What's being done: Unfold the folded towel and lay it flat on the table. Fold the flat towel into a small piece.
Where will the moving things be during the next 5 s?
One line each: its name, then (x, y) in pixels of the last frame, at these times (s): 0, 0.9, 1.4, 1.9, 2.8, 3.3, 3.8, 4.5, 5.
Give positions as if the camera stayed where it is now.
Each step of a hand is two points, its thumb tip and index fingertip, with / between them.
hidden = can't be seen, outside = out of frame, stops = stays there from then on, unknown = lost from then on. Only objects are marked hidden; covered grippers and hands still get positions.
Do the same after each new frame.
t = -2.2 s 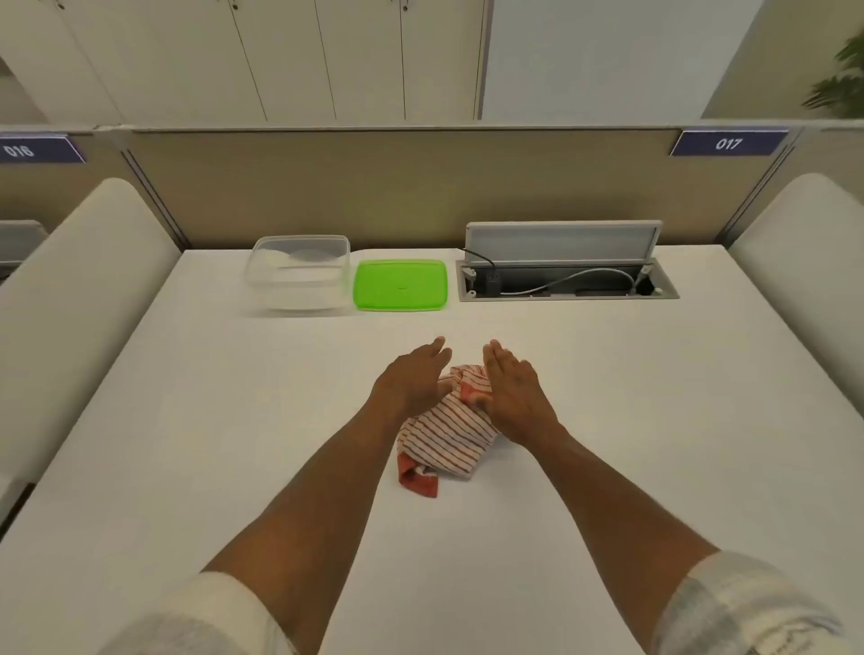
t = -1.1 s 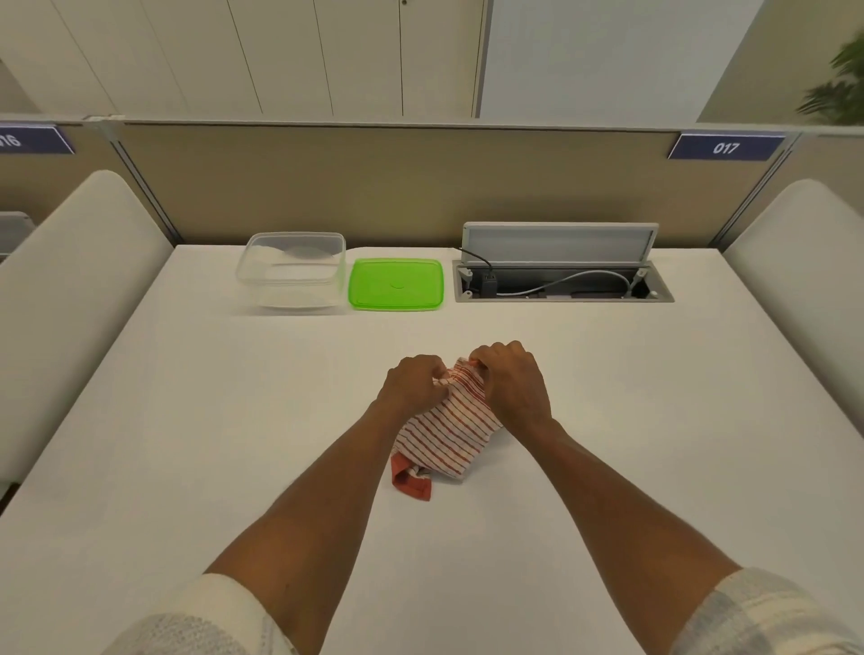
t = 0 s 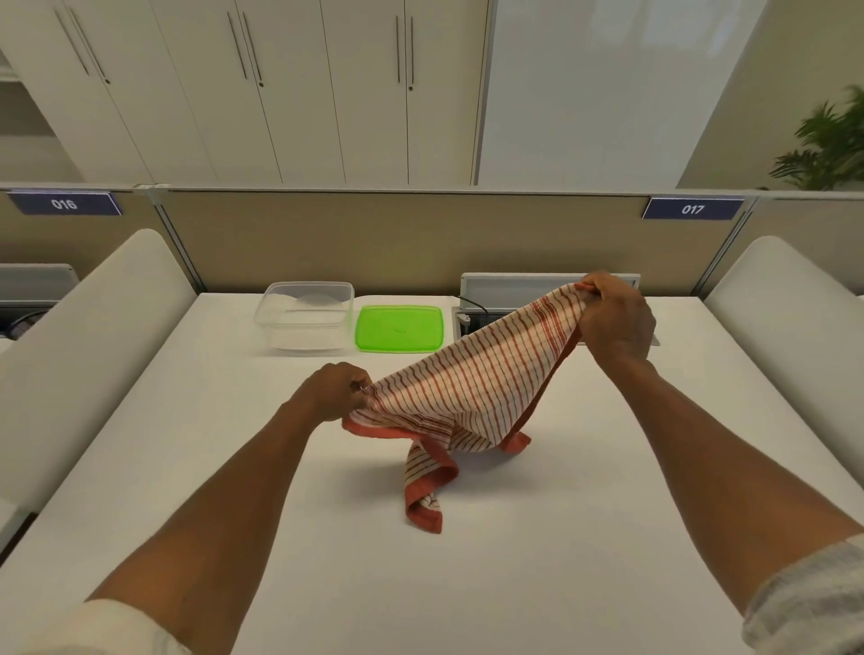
red and white striped towel: (473, 385) (473, 288) (460, 427) (449, 443) (449, 426) (444, 431) (445, 425) (432, 419) (470, 418)
left hand: (367, 405)/(367, 397) (308, 222)/(308, 223) (316, 404)/(318, 402) (321, 400)/(320, 400) (354, 369)/(351, 371) (365, 376)/(348, 381) (355, 382)/(345, 389) (353, 365)/(349, 365) (438, 346)/(432, 340)
right hand: (585, 286)/(583, 288) (662, 209)/(659, 213) (633, 456)/(628, 447) (584, 412)/(588, 416) (559, 393)/(563, 397) (474, 392)/(484, 377) (327, 465)/(342, 435) (346, 435)/(349, 435) (441, 419)/(437, 427)

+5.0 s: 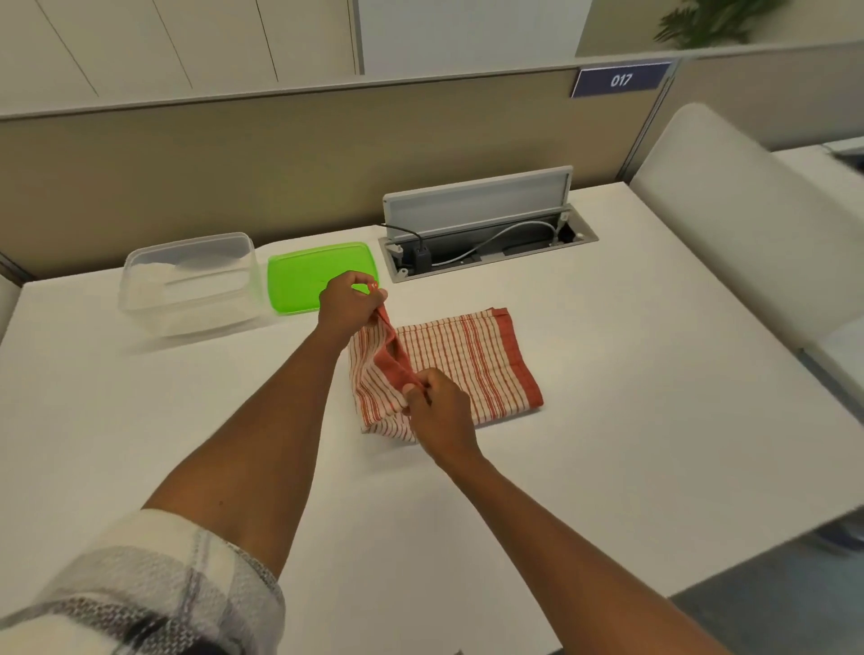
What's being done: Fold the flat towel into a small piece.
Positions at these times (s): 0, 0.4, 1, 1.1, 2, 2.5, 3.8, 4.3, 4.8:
red and white striped towel: (443, 371) (467, 367) (473, 366) (476, 364) (474, 368) (474, 365) (459, 338) stops
left hand: (383, 294)/(373, 287) (473, 287)/(459, 283) (496, 314)/(486, 306) (499, 316)/(498, 309) (444, 437)/(440, 400) (428, 413)/(423, 400) (403, 329)/(394, 324) (399, 325)/(389, 323) (447, 342)/(434, 313)
right hand: (411, 382)/(408, 391) (518, 375)/(513, 390) (535, 404)/(545, 398) (530, 408)/(541, 377) (547, 409)/(534, 405) (546, 404)/(534, 400) (507, 299)/(509, 302) (499, 294)/(508, 294) (455, 339)/(451, 309)

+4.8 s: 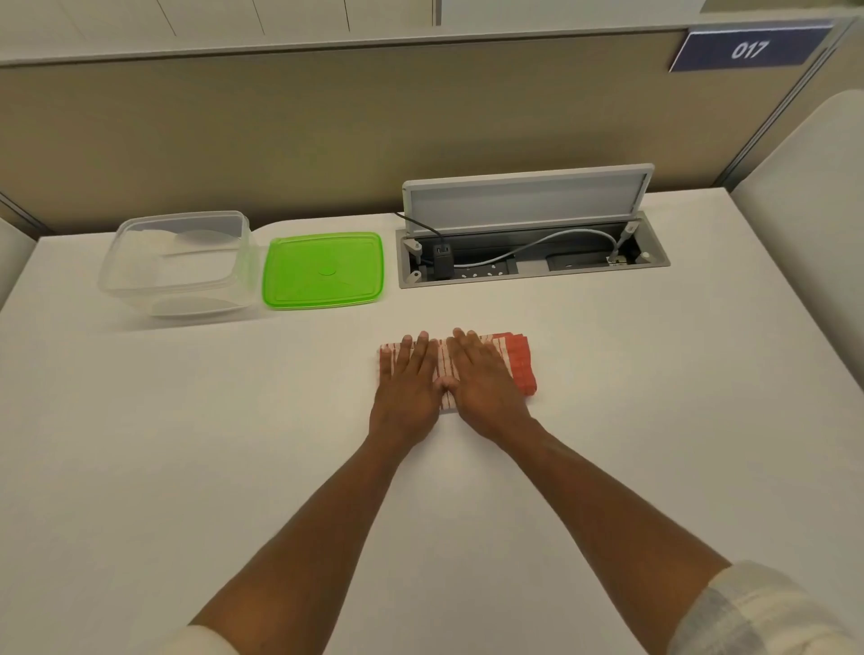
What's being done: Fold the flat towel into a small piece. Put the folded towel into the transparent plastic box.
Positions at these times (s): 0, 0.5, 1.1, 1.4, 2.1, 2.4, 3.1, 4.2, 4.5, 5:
red and white striped towel: (452, 370) (451, 373) (453, 375) (453, 376) (456, 410) (449, 420) (360, 404) (138, 231) (143, 233) (169, 254)
left hand: (438, 376)/(431, 337) (436, 384)/(418, 340) (409, 373)/(376, 349) (395, 372)/(370, 384) (396, 404)/(381, 409) (389, 413)/(376, 415) (285, 401)/(271, 393) (72, 229)/(62, 227) (82, 229)/(79, 229) (139, 252)/(122, 238)
right hand: (449, 375)/(452, 336) (471, 379)/(485, 335) (489, 368)/(523, 334) (502, 377)/(532, 365) (501, 416)/(521, 406) (507, 421)/(513, 414) (421, 398)/(428, 397) (214, 207)/(234, 229) (200, 203)/(225, 227) (219, 232)/(230, 227)

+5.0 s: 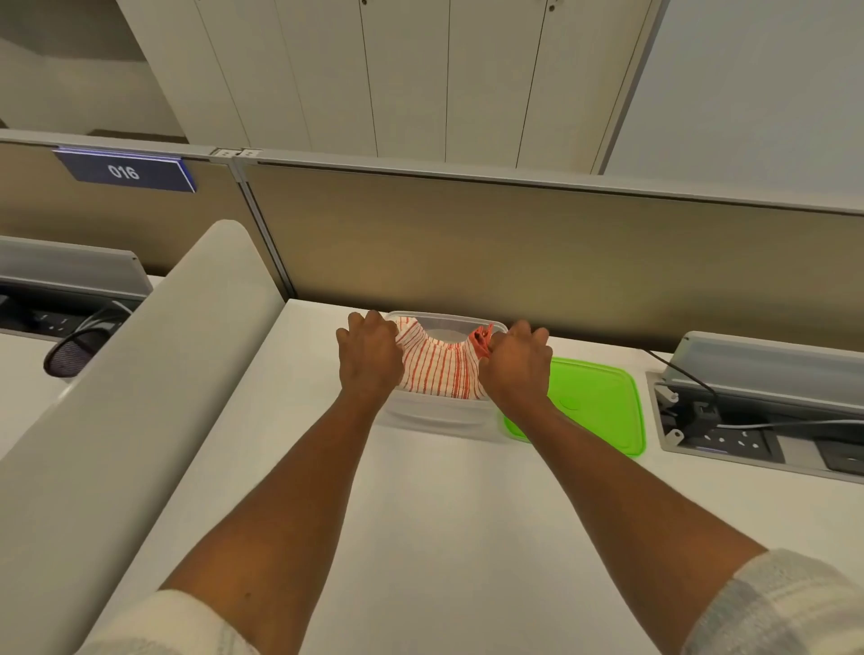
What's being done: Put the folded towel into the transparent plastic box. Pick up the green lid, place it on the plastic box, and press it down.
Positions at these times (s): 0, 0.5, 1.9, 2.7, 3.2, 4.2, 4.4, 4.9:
green plastic lid: (575, 405) (575, 405) (572, 404) (596, 408) (607, 429) (440, 359) stops
left hand: (404, 350)/(390, 331) (404, 359)/(390, 324) (543, 455)/(560, 437) (562, 440)/(578, 435) (569, 412)/(549, 388) (382, 349)/(367, 328) (387, 353)/(372, 332) (389, 350)/(377, 329)
right hand: (497, 352)/(501, 345) (492, 356)/(500, 346) (634, 460)/(621, 435) (697, 464)/(683, 452) (705, 432)/(716, 420) (495, 362)/(510, 337) (491, 365)/(507, 342) (492, 363)/(503, 347)

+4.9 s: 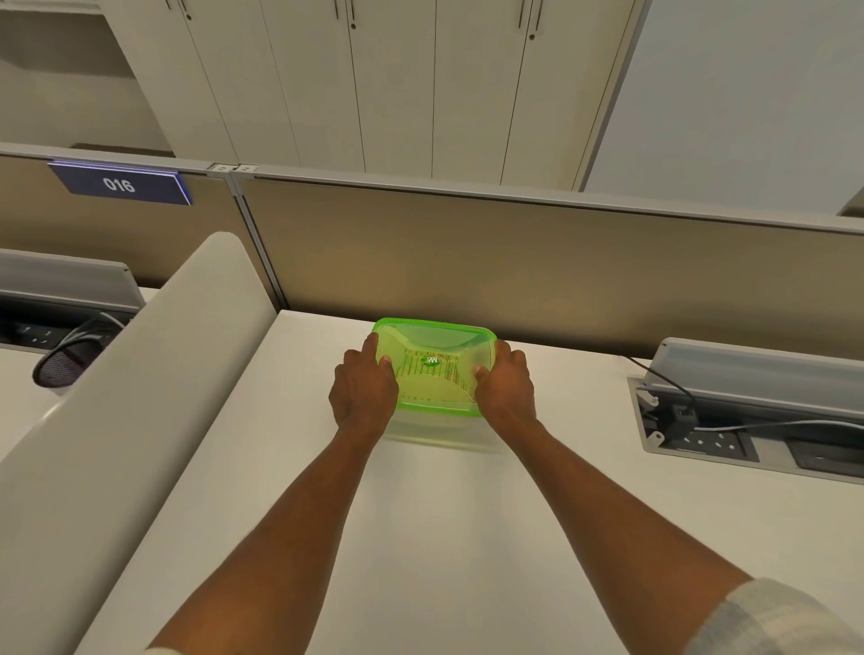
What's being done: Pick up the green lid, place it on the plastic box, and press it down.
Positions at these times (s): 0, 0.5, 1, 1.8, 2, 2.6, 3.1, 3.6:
right hand: (481, 369)/(492, 354) (485, 364)/(497, 339) (489, 363)/(500, 334) (480, 359)/(495, 338) (478, 357)/(491, 340) (479, 353)/(495, 324) stops

